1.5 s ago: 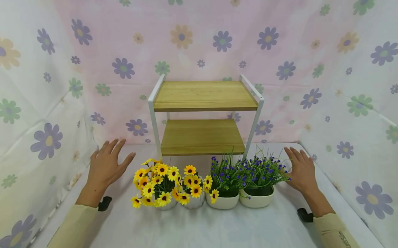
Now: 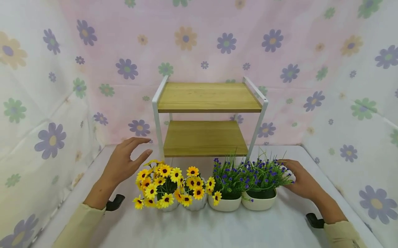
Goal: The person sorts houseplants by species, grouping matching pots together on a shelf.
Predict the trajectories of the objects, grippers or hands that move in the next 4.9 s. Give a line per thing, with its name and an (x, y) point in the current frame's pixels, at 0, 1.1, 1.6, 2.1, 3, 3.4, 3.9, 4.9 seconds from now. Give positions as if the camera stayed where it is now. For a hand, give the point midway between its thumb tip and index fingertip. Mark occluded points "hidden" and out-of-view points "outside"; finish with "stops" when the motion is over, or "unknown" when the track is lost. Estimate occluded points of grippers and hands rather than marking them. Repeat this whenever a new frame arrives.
purple flower plant in cream oval pot: (261, 189) (260, 190) (261, 188) (269, 181) (277, 167) (279, 162) (279, 148) (281, 99)
left hand: (146, 147) (159, 151) stops
right hand: (274, 173) (262, 190) (263, 189) (273, 184) (276, 167) (280, 164) (279, 150) (280, 109)

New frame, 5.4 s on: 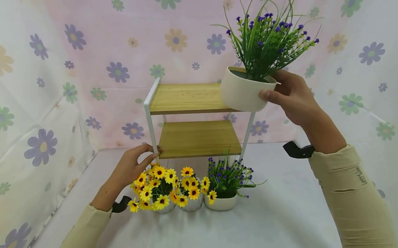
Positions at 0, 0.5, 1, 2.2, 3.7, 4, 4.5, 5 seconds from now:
purple flower plant in cream oval pot: (254, 72) (239, 69) (232, 66) (228, 69) stops
right hand: (254, 85) (241, 79) (236, 75) (233, 75) (254, 116) (256, 129) (247, 148) (242, 169)

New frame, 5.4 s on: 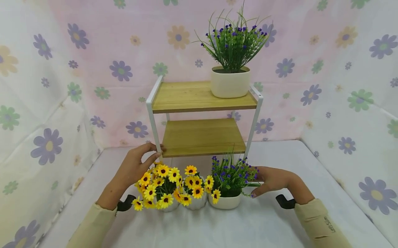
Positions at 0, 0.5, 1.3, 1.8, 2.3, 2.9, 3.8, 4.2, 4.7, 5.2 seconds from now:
purple flower plant in cream oval pot: (226, 188) (226, 188) (227, 189) (232, 183) (233, 174) (232, 163) (219, 130) (199, 98) (179, 78) (175, 73)
right hand: (243, 180) (228, 193) (225, 195) (226, 190) (230, 180) (230, 168) (221, 139) (204, 106) (184, 89) (178, 83)

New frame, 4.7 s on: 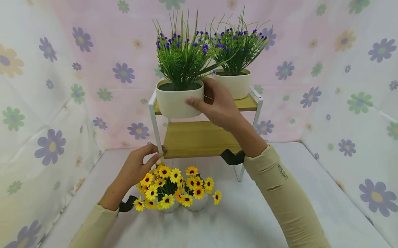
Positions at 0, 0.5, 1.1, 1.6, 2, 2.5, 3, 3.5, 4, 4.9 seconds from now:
purple flower plant in cream oval pot: (181, 80) (176, 75) (177, 71) stops
right hand: (185, 91) (180, 85) (183, 78) (185, 76) (186, 78) (199, 100) (210, 143) (204, 162) (195, 180) (190, 189)

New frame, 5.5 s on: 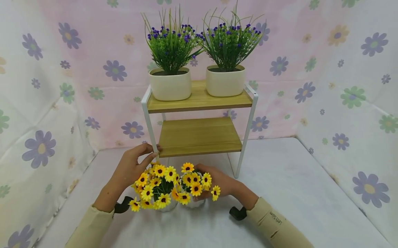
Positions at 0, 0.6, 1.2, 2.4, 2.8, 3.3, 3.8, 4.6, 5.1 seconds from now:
yellow sunflowers in white ribbed pot: (194, 187) (200, 173) (206, 154) (215, 126) (217, 123) (221, 123) stops
right hand: (187, 185) (191, 173) (199, 158) (211, 123) (215, 119) (218, 121) (219, 122) (221, 129) (219, 148)

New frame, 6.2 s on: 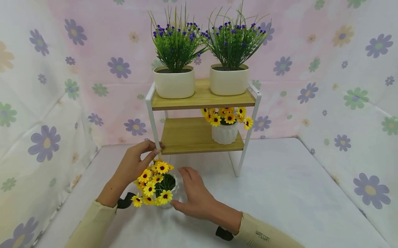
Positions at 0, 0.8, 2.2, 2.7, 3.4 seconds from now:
yellow sunflowers in white ribbed pot: (159, 185) (158, 186) (172, 150) (173, 135) (175, 130)
right hand: (171, 185) (158, 184) (175, 153) (178, 134) (177, 127)

